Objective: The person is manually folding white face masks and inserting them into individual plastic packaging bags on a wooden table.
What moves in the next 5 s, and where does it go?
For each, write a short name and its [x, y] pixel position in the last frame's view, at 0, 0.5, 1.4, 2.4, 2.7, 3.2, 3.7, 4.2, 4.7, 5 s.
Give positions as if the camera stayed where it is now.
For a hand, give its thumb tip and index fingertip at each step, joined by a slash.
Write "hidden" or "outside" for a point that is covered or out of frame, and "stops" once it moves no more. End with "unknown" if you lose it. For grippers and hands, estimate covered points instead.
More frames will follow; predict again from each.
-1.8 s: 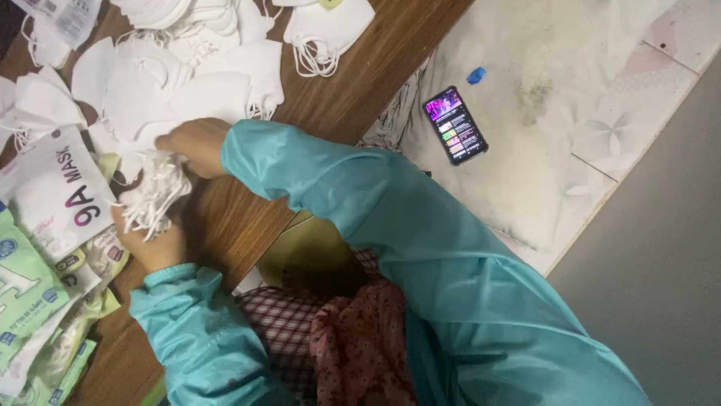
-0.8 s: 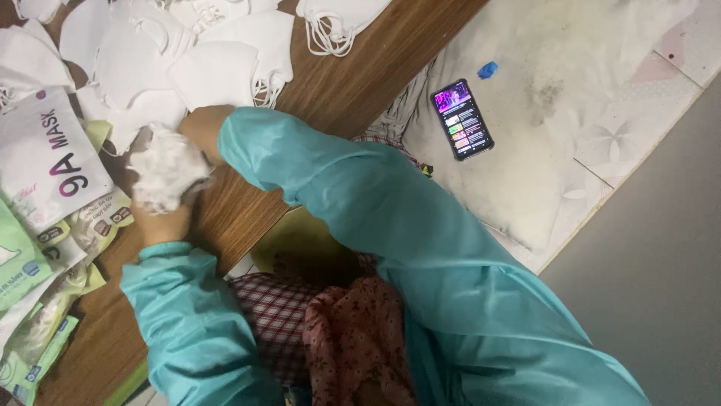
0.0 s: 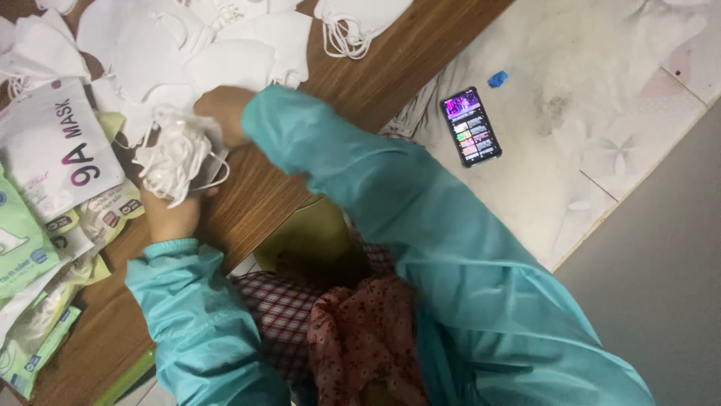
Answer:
stack of white face masks: [180, 152] [108, 148] [74, 169] [146, 158] [129, 162] [163, 87] [188, 57] [211, 44] [192, 200] [243, 166]
light green plastic mask bag with clear window: hidden hidden hidden [218, 221] [218, 221] [215, 196] [178, 197] [212, 198] [219, 212] [190, 215]
left hand: [191, 163]/[160, 141] [147, 165]/[132, 156] [116, 180]/[108, 170] [181, 189]/[168, 159] [162, 193]/[159, 163] [285, 255]/[256, 203] [224, 187]/[241, 202] [277, 188]/[247, 178] [250, 158]/[244, 160] [212, 167]/[215, 179]
right hand: [214, 134]/[199, 130] outside outside [162, 154]/[135, 99] [146, 153]/[124, 112] [153, 94]/[149, 50] [169, 46]/outside [192, 33]/outside [179, 206]/[165, 172] [246, 159]/[232, 148]

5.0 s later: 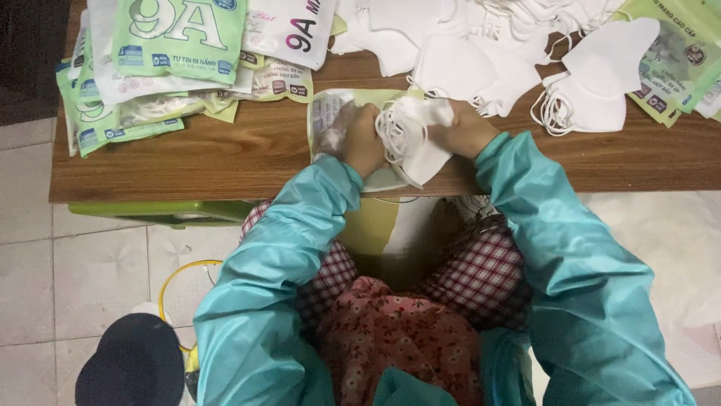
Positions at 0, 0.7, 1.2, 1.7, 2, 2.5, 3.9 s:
stack of white face masks: [415, 135] [348, 104] hidden hidden hidden hidden hidden
light green plastic mask bag with clear window: [351, 135] [344, 101] [372, 102] [319, 78] [94, 53] [146, 32] [148, 29]
left hand: [393, 117]/[382, 126] [402, 124]/[404, 94] [405, 119]/[390, 88] [293, 84]/[250, 58] [87, 54]/[48, 11] [170, 91]/[176, 24] [380, 85]/[381, 74]
right hand: [425, 133]/[419, 117] [384, 116]/[386, 107] [368, 111]/[368, 101] [372, 89]/[369, 77] [409, 66]/[404, 57] [442, 53]/[442, 46] [468, 79]/[471, 39]

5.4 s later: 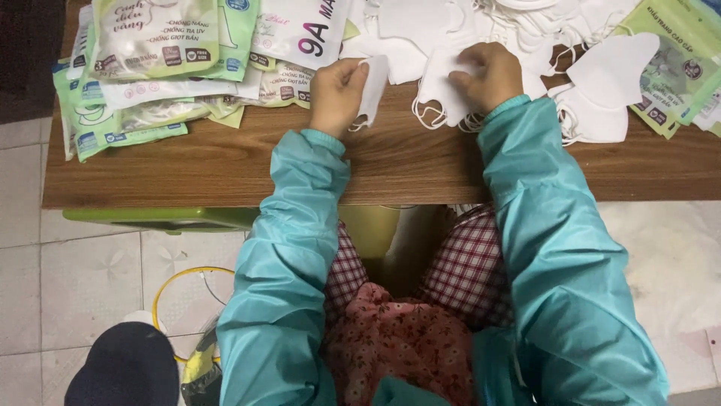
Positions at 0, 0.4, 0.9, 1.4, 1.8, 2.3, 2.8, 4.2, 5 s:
stack of white face masks: [373, 90] [377, 90] [377, 90] [377, 90] [377, 88] [392, 113] [409, 116] [405, 108] [398, 100]
white folded face mask: [446, 85] [446, 85] [442, 87] [439, 87] [434, 96] [418, 112] [418, 115] hidden hidden
left hand: [365, 66]/[371, 62] [364, 66]/[373, 67] [366, 67]/[372, 64] [367, 66]/[371, 61] [363, 65]/[365, 59] [386, 78]/[396, 79] [393, 82]/[406, 89] [377, 68]/[387, 75] [383, 89]/[383, 46]
right hand: [449, 74]/[458, 61] [455, 84]/[474, 52] [466, 61]/[471, 61] [471, 68]/[476, 65] [455, 70]/[462, 69] [433, 83]/[438, 79] [429, 84]/[434, 81] [430, 74]/[433, 72] [424, 79]/[424, 73]

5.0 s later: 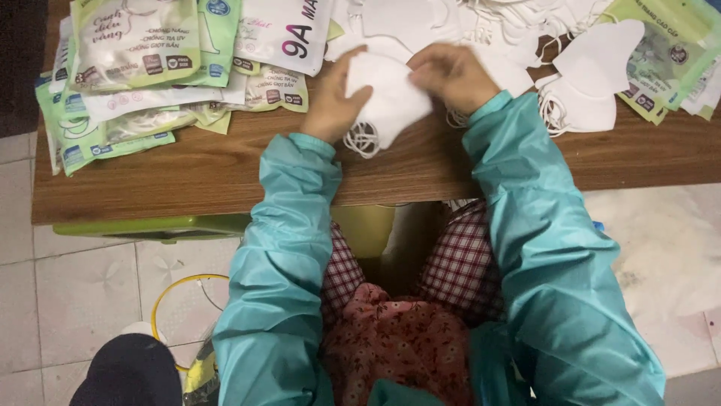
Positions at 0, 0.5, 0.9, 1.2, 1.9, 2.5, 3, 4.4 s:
stack of white face masks: [385, 99] [380, 97] [372, 93] [387, 108] [386, 100] [384, 99] [377, 102] [384, 102]
white folded face mask: hidden [475, 79] [464, 77] [415, 105] hidden hidden hidden hidden
white folded face mask: hidden hidden hidden hidden [471, 79] [471, 84] [430, 96] hidden
left hand: [369, 89]/[366, 46] [359, 83]/[369, 57] [367, 75]/[370, 68] [388, 83]/[385, 74] [369, 73]/[372, 67] stops
right hand: [410, 77]/[410, 71] [480, 86]/[502, 52] [475, 53]/[487, 46] [421, 82]/[428, 70] [475, 88]/[496, 53] [490, 77]/[497, 57] [437, 80]/[442, 69] [474, 88]/[495, 60]

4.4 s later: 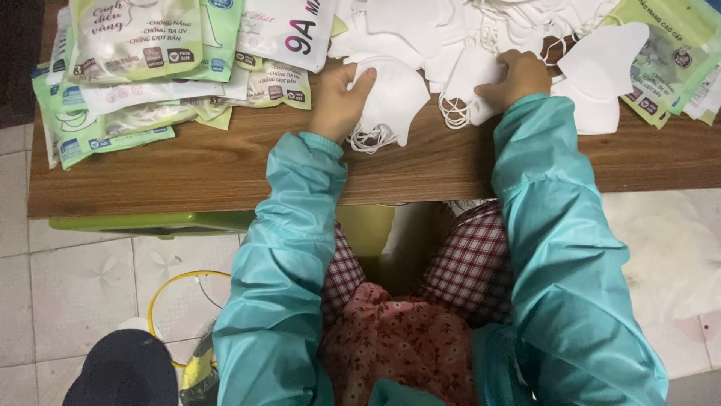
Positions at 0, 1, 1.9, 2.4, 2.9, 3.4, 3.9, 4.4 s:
white folded face mask: [469, 83] [466, 86] [454, 84] [404, 102] hidden hidden hidden hidden
white folded face mask: hidden hidden hidden hidden [469, 92] [467, 92] [463, 92] [442, 94]
left hand: [373, 69]/[381, 68] [374, 71]/[382, 73] [369, 68]/[376, 73] [371, 57]/[397, 79] [369, 67]/[377, 62] [372, 68]/[379, 66] stops
right hand: [478, 88]/[499, 61] [475, 92]/[489, 80] [460, 80]/[478, 49] [407, 99]/[418, 71] [480, 64]/[482, 57] [496, 82]/[493, 77] [486, 86]/[489, 78] [461, 81]/[470, 55]

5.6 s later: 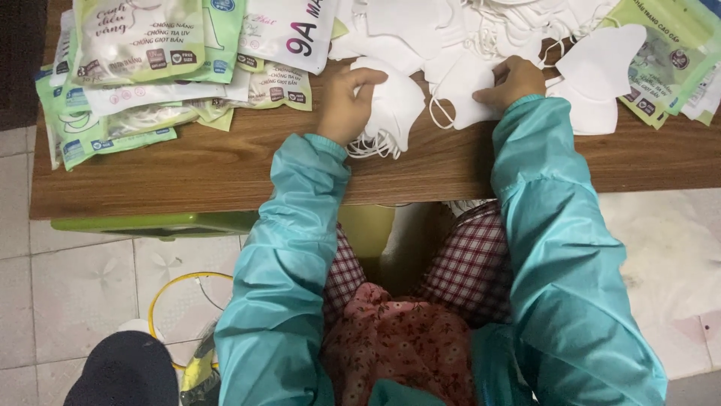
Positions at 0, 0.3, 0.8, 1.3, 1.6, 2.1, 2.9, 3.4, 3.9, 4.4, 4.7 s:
stack of white face masks: [389, 107] [377, 104] [397, 117] [350, 74] [324, 52] [309, 52] [327, 46] [333, 48] [263, 22] [222, 7] [225, 10]
white folded face mask: [464, 92] [464, 74] [404, 114] hidden hidden hidden hidden hidden hidden hidden hidden
left hand: [371, 84]/[386, 77] [361, 83]/[371, 72] [393, 89]/[393, 87] [326, 50]/[324, 40] [284, 34]/[295, 41] [269, 35]/[267, 25] [286, 34]/[290, 30] [297, 35]/[297, 26] [219, 31]/[227, 17] outside outside
right hand: [475, 97]/[497, 80] [482, 58]/[497, 54] [406, 98]/[410, 90] [498, 63]/[496, 65] [458, 86]/[460, 77] [451, 66]/[454, 62] [448, 88]/[459, 85] [443, 90]/[458, 70] [443, 92]/[456, 73] [444, 86]/[450, 79] outside

